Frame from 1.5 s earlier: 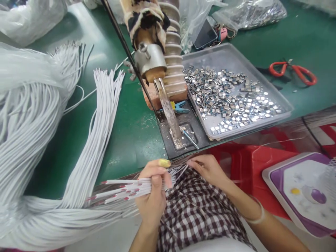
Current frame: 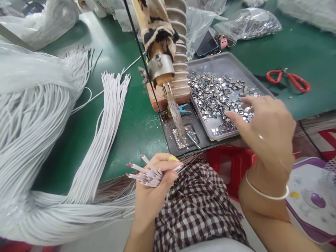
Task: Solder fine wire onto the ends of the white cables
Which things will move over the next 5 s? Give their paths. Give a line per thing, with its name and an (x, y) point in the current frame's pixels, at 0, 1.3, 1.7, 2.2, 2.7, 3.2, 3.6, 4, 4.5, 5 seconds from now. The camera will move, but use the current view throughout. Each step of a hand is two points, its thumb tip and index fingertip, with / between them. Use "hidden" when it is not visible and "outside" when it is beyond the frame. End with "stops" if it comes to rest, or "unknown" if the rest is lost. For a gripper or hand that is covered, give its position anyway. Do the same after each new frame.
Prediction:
bundle of white cables with red tips: (150, 176) (166, 168) (170, 169) (162, 160) (158, 156) (154, 147) (155, 152) (160, 166) (177, 180) (171, 179)
thin solder wire: (273, 152) (218, 168) (217, 173) (229, 170) (213, 174) (216, 170) (217, 170) (234, 163) (226, 190) (232, 182)
small metal connector: hidden (193, 155) (193, 154) (190, 150) (189, 142) (188, 139) (189, 144) (205, 157) hidden hidden
left hand: (176, 171)/(180, 167) (183, 162)/(190, 171) (184, 162)/(190, 170) (179, 155)/(184, 165) (178, 151)/(184, 160) (177, 145)/(179, 154) (178, 150)/(179, 160) (181, 158)/(190, 166) (197, 174)/(199, 185) (196, 172)/(195, 176)
right hand: (223, 115)/(224, 118) (195, 152)/(193, 154) (194, 151)/(193, 156) (206, 153)/(203, 153) (202, 150)/(192, 150) (197, 146)/(191, 146) (200, 150)/(196, 152) (209, 148)/(208, 151) (200, 173)/(195, 177) (201, 168)/(199, 180)

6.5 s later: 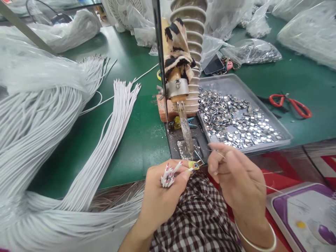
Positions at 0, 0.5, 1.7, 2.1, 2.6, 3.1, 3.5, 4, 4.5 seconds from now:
bundle of white cables with red tips: (168, 177) (166, 173) (160, 166) (162, 162) (160, 161) (169, 173) (161, 202) (172, 209) (166, 192)
thin solder wire: (255, 181) (227, 203) (229, 208) (230, 196) (225, 198) (233, 192) (234, 198) (234, 207) (235, 216)
small metal connector: (197, 165) (196, 159) (196, 158) (196, 155) (195, 156) (199, 167) hidden hidden hidden
left hand: (185, 170)/(190, 179) (183, 165)/(188, 177) (184, 166)/(186, 174) (184, 165)/(185, 173) (183, 163)/(182, 173) (189, 171)/(191, 182) (185, 193)/(187, 179) (190, 204)/(193, 197) (188, 183)/(187, 192)
right hand: (229, 152)/(210, 147) (207, 166)/(208, 166) (202, 171)/(203, 171) (205, 168)/(203, 161) (201, 170)/(200, 165) (207, 164)/(205, 167) (214, 184)/(214, 181) (193, 200)/(189, 206) (194, 187)/(191, 190)

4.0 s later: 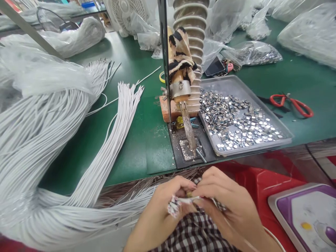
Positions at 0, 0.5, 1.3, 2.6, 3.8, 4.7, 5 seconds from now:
bundle of white cables with red tips: (175, 205) (170, 189) (167, 176) (173, 172) (168, 163) (171, 178) (194, 200)
thin solder wire: (236, 202) (237, 210) (245, 160) (230, 186) (227, 188) (235, 191) (236, 194)
small metal connector: hidden hidden hidden (200, 164) (197, 154) (205, 172) hidden
left hand: (193, 201)/(196, 194) (191, 180)/(191, 189) (189, 173)/(193, 174) (188, 168)/(193, 176) (184, 160)/(188, 169) (187, 170)/(196, 178) (205, 192)/(208, 203)
right hand: (196, 196)/(192, 201) (197, 184)/(194, 186) (223, 135)/(222, 141) (207, 159)/(202, 162) (206, 163)/(203, 161) (211, 166)/(209, 165) (212, 187)/(209, 183)

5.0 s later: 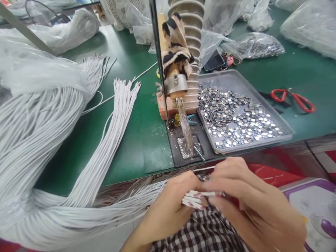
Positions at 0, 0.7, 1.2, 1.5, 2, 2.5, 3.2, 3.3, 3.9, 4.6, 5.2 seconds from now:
bundle of white cables with red tips: (192, 200) (175, 189) (175, 184) (174, 184) (174, 183) (169, 176) (173, 173) (174, 172) (169, 171) (164, 170) (159, 159)
thin solder wire: (235, 194) (236, 204) (235, 196) (235, 194) (249, 193) (242, 158) (233, 180) (233, 181) (239, 185) (226, 193) (223, 190)
small metal connector: hidden hidden hidden hidden hidden hidden (200, 161) (200, 161) (198, 160) (195, 158) (195, 153)
left hand: (204, 192)/(207, 202) (195, 176)/(196, 194) (193, 173)/(194, 189) (194, 174)/(194, 189) (196, 176)/(198, 187) (191, 170)/(197, 174) (190, 166)/(197, 175) (190, 166)/(196, 175) (187, 165)/(193, 173) (185, 164)/(191, 172) (183, 159)/(185, 166)
right hand: (211, 187)/(207, 183) (205, 180)/(200, 187) (203, 175)/(199, 184) (203, 176)/(202, 186) (203, 173)/(207, 190) (214, 133)/(214, 134) (202, 155)/(199, 161) (202, 156)/(199, 160) (222, 158)/(214, 151) (209, 167)/(201, 161) (203, 165)/(200, 160)

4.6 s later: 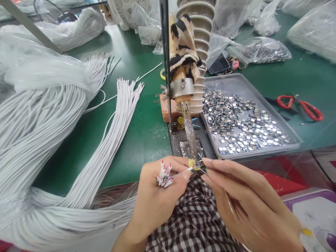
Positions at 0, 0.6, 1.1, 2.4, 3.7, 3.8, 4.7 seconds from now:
bundle of white cables with red tips: (164, 176) (160, 164) (165, 171) (169, 211) (182, 199) (172, 197) (165, 181)
thin solder wire: (230, 205) (227, 201) (231, 201) (241, 202) (228, 206) (231, 203) (243, 163)
thin blue metal rod: (203, 158) (203, 158) (203, 158) (201, 168) (198, 162) stops
left hand: (187, 170)/(193, 179) (184, 164)/(186, 173) (187, 169)/(188, 179) (195, 202)/(200, 212) (207, 201)/(194, 205) (200, 195)/(196, 201) (190, 178)/(193, 182)
right hand: (211, 175)/(204, 168) (205, 172)/(203, 167) (211, 173)/(208, 167) (204, 170)/(204, 184) (198, 191)/(196, 199) (201, 187)/(199, 197) (225, 136)/(222, 142)

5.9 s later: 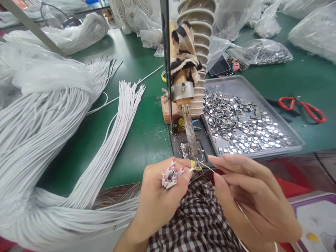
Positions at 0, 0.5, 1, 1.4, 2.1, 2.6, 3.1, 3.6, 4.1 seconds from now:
bundle of white cables with red tips: (170, 177) (167, 175) (163, 165) (164, 171) (189, 200) (180, 198) (175, 189) (173, 183) (169, 178)
thin solder wire: (239, 207) (235, 210) (232, 204) (234, 209) (234, 214) (256, 212) (244, 164) (240, 195) (233, 205)
left hand: (186, 170)/(190, 185) (183, 169)/(187, 183) (184, 165)/(186, 178) (186, 170)/(189, 182) (211, 196)/(212, 210) (204, 192)/(199, 200) (194, 183)/(199, 188) (192, 174)/(200, 184) (185, 171)/(194, 183)
right hand: (215, 179)/(218, 180) (210, 180)/(212, 183) (207, 173)/(209, 177) (207, 179)/(211, 179) (204, 191)/(200, 197) (204, 187)/(205, 202) (219, 140)/(215, 143) (203, 166)/(203, 175) (211, 175)/(212, 174)

